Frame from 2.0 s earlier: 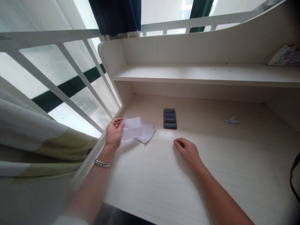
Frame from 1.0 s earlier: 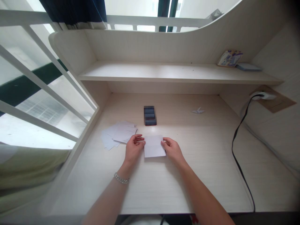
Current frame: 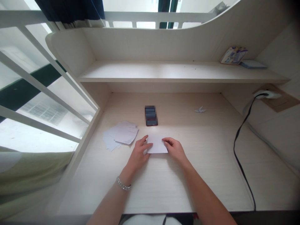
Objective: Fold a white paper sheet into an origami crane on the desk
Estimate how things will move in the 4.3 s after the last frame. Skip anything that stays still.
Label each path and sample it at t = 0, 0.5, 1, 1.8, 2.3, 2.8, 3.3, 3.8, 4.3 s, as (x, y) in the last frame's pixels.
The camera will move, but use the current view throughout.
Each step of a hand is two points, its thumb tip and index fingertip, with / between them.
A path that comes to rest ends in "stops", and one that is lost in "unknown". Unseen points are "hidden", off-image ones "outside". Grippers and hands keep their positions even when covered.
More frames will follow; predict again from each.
left hand: (148, 153)/(154, 146) (151, 153)/(156, 149) (152, 143)/(152, 141) (151, 139)/(147, 136) (150, 139)/(146, 137) stops
right hand: (165, 143)/(162, 141) (165, 156)/(161, 148) (164, 142)/(164, 140) (164, 140)/(167, 140) stops

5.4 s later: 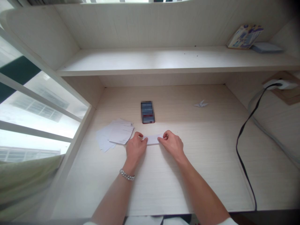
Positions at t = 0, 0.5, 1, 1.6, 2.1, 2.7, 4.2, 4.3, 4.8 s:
left hand: (146, 139)/(143, 137) (146, 139)/(143, 138) (146, 139)/(143, 139) (147, 139)/(146, 140) (149, 141)/(147, 141) (140, 144)/(143, 141) (147, 145)/(149, 142) (147, 145)/(149, 142) (142, 150)/(146, 145)
right hand: (161, 138)/(164, 139) (161, 138)/(164, 139) (161, 138)/(164, 139) (161, 138)/(163, 136) (162, 138)/(160, 137) (152, 155)/(149, 146) (149, 161)/(149, 147) stops

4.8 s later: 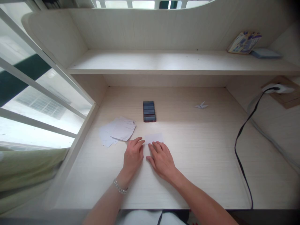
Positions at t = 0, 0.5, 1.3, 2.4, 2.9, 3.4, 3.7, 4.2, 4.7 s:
white paper sheet: (154, 138) (154, 138) (155, 139) (157, 135) (157, 141) (154, 146) stops
left hand: (144, 147)/(147, 142) (150, 153)/(152, 145) (152, 142)/(149, 135) (155, 138)/(154, 137) (155, 142)/(154, 142) (154, 138)/(153, 140) stops
right hand: (149, 157)/(150, 144) (160, 153)/(161, 142) (163, 150)/(163, 142) (164, 131)/(163, 130) (161, 136)/(160, 135) (158, 136)/(158, 139) (158, 136)/(158, 139) (157, 137)/(158, 139) (159, 135)/(159, 139)

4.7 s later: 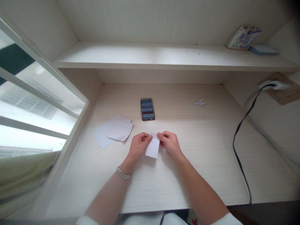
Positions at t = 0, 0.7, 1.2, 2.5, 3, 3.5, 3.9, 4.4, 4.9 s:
white paper sheet: (153, 146) (149, 139) (149, 139) (148, 143) (153, 140) (152, 142) (154, 141) (154, 143) (152, 144)
left hand: (152, 137)/(152, 139) (147, 133)/(146, 134) (145, 132)/(146, 135) (142, 130)/(142, 128) (150, 136)/(146, 132) (152, 137)/(151, 137) (155, 136)/(155, 135) stops
right hand: (158, 134)/(159, 139) (150, 142)/(151, 145) (150, 142)/(152, 144) (153, 144)/(154, 149) (160, 136)/(159, 138) (159, 138)/(158, 138) (160, 139)/(158, 135) (162, 140)/(159, 138) (162, 140)/(159, 136)

